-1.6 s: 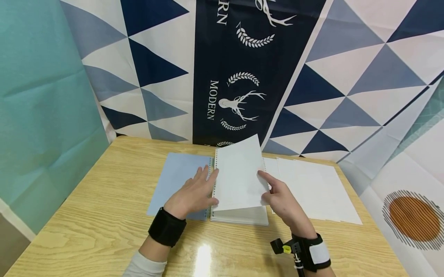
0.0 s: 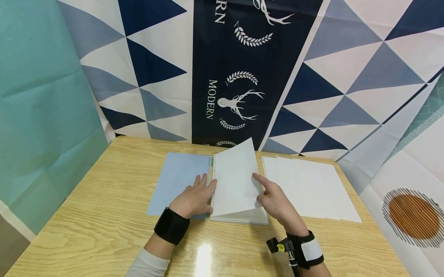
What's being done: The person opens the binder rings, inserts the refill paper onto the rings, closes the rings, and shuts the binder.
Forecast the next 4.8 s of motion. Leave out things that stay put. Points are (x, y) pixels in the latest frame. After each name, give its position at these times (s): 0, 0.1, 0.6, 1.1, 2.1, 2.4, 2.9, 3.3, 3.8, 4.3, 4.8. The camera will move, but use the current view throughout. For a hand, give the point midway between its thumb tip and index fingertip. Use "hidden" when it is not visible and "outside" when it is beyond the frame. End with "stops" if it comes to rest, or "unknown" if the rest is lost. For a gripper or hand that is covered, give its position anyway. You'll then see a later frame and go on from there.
right hand: (264, 185) (265, 185) (265, 185) (265, 185) (264, 187) (265, 188) (264, 189) (263, 191) (262, 195) stops

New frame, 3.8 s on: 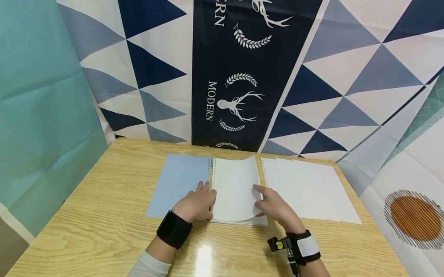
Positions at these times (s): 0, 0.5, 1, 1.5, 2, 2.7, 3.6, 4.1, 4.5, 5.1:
right hand: (262, 196) (263, 198) (263, 199) (264, 202) (265, 203) (262, 207) stops

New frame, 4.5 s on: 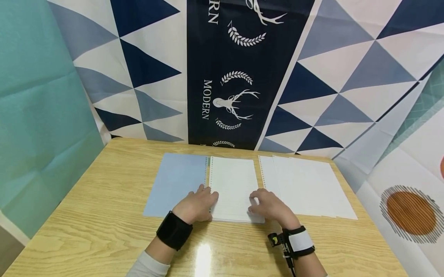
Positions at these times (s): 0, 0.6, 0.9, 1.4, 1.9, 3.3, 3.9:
left hand: (219, 213) (217, 212) (225, 205) (236, 196) (245, 198) (254, 221) (250, 226)
right hand: (257, 204) (257, 204) (263, 195) (277, 181) (309, 178) (348, 221) unknown

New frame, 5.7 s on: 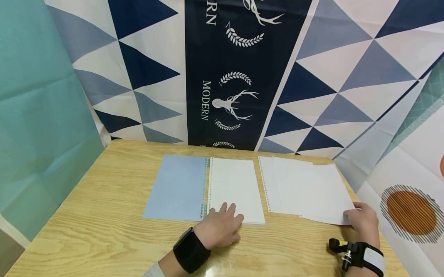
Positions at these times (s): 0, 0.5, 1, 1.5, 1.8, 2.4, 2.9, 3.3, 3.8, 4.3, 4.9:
white punched refill sheet: hidden (319, 192) (317, 192) (319, 189) (321, 187) (322, 182) (322, 181) (321, 180) (320, 176) (322, 171) (318, 168)
left hand: (247, 229) (247, 229) (249, 228) (249, 220) (247, 213) (241, 203) (239, 200) (237, 197) unknown

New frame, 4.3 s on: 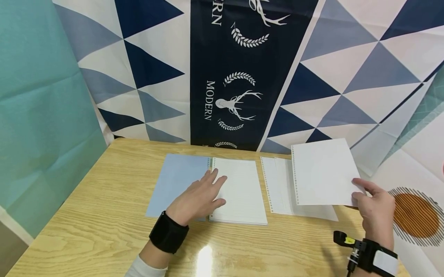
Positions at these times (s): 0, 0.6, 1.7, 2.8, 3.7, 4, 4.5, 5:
white punched refill sheet: (325, 172) (321, 169) (309, 164) (295, 160) (275, 158) (272, 159) (269, 157) (261, 156)
left hand: (233, 189) (229, 186) (224, 182) (219, 179) unknown
right hand: (364, 188) (359, 187) (345, 179) (329, 174) (309, 174) (304, 173) (299, 174) (293, 174)

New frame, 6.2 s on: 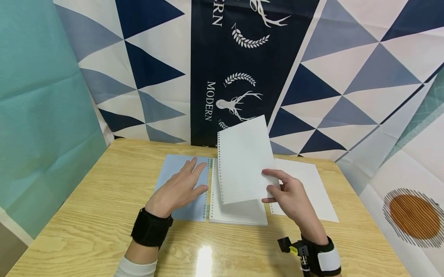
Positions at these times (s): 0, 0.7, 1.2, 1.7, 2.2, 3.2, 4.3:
white punched refill sheet: (246, 161) (235, 171) (233, 175) (233, 176) (232, 176) (234, 179) (233, 181)
right hand: (273, 179) (259, 184) (255, 186) (254, 188) (254, 188) (257, 191) (258, 194)

